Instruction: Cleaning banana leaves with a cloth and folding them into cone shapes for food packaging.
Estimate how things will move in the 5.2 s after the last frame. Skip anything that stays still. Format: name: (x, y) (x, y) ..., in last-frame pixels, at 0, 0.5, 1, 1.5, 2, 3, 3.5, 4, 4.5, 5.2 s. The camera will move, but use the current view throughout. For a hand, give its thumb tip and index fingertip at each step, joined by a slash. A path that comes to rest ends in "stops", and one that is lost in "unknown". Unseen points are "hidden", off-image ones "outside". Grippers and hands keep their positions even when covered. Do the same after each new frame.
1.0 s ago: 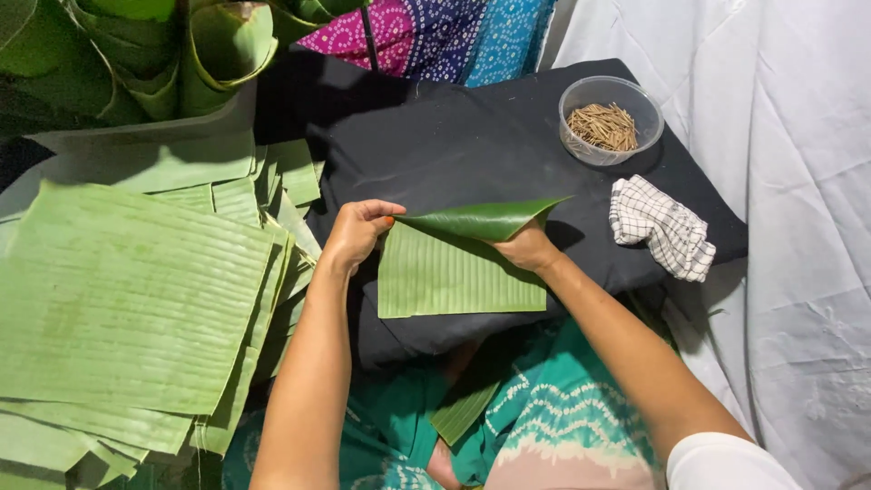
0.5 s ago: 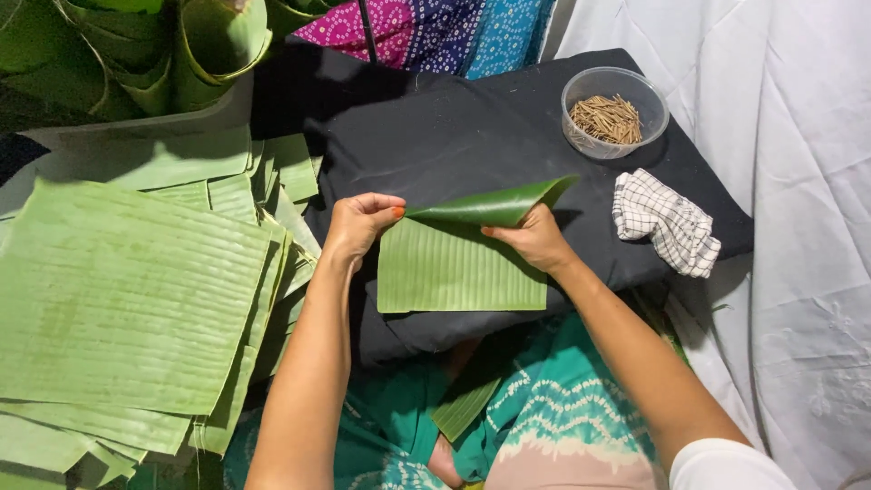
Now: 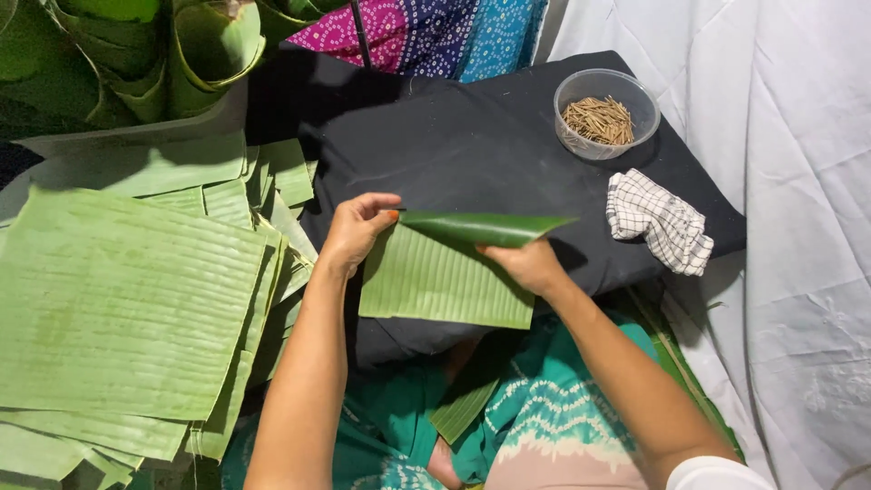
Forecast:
green banana leaf piece: (452, 259) (464, 283) (468, 272) (469, 245) (495, 252) (538, 297) (469, 211) (490, 191) (507, 195) (516, 190)
left hand: (397, 217)/(398, 200) (414, 236)/(414, 231) (417, 242)/(421, 223) (419, 224)/(417, 205) (407, 243)/(421, 219) (481, 366)/(506, 308) (496, 310)/(489, 299) (477, 282)/(455, 257) (468, 308)/(458, 257) (488, 263)/(499, 280)
right hand: (480, 255)/(487, 225) (499, 284)/(498, 264) (511, 267)/(508, 253) (535, 229)/(543, 185) (525, 237)/(515, 221) (556, 227)/(533, 252) (617, 276)/(655, 77) (485, 216)/(518, 122) (482, 222)/(497, 179) (497, 209)/(497, 176)

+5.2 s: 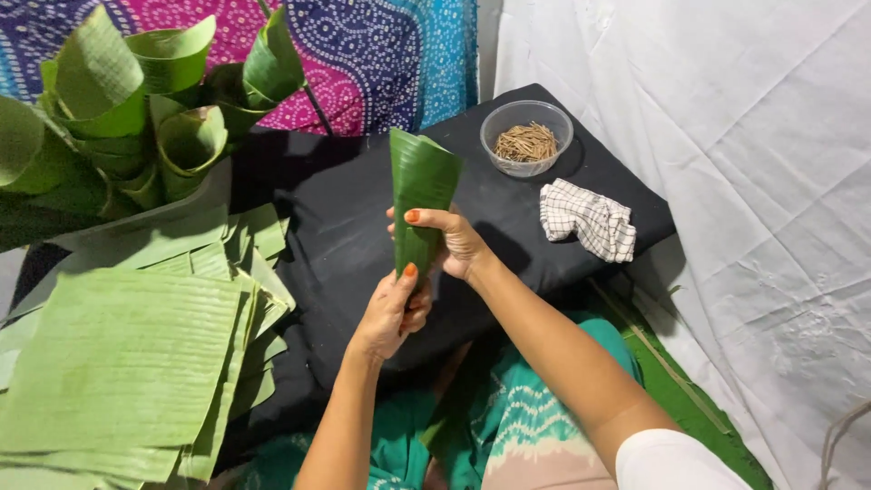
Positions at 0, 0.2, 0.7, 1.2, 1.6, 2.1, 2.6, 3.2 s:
green banana leaf piece: (421, 200) (377, 184) (353, 176) (353, 178) (349, 179) (349, 177) (355, 171) (349, 179)
small wooden pin: hidden hidden hidden hidden hidden (460, 148) (371, 205) (366, 205)
left hand: (411, 261)/(426, 275) (376, 236)/(387, 253) (363, 221)/(378, 228) (364, 223)/(381, 228) (361, 222)/(379, 229) (357, 221)/(378, 224) (363, 220)/(378, 220) (368, 220)/(386, 224)
right hand: (404, 217)/(406, 193) (417, 193)/(422, 164) (516, 159)/(510, 156) (517, 169)/(519, 170) (514, 162)/(519, 159) (471, 152)/(463, 143) (380, 206)/(376, 208) (373, 208)/(369, 208)

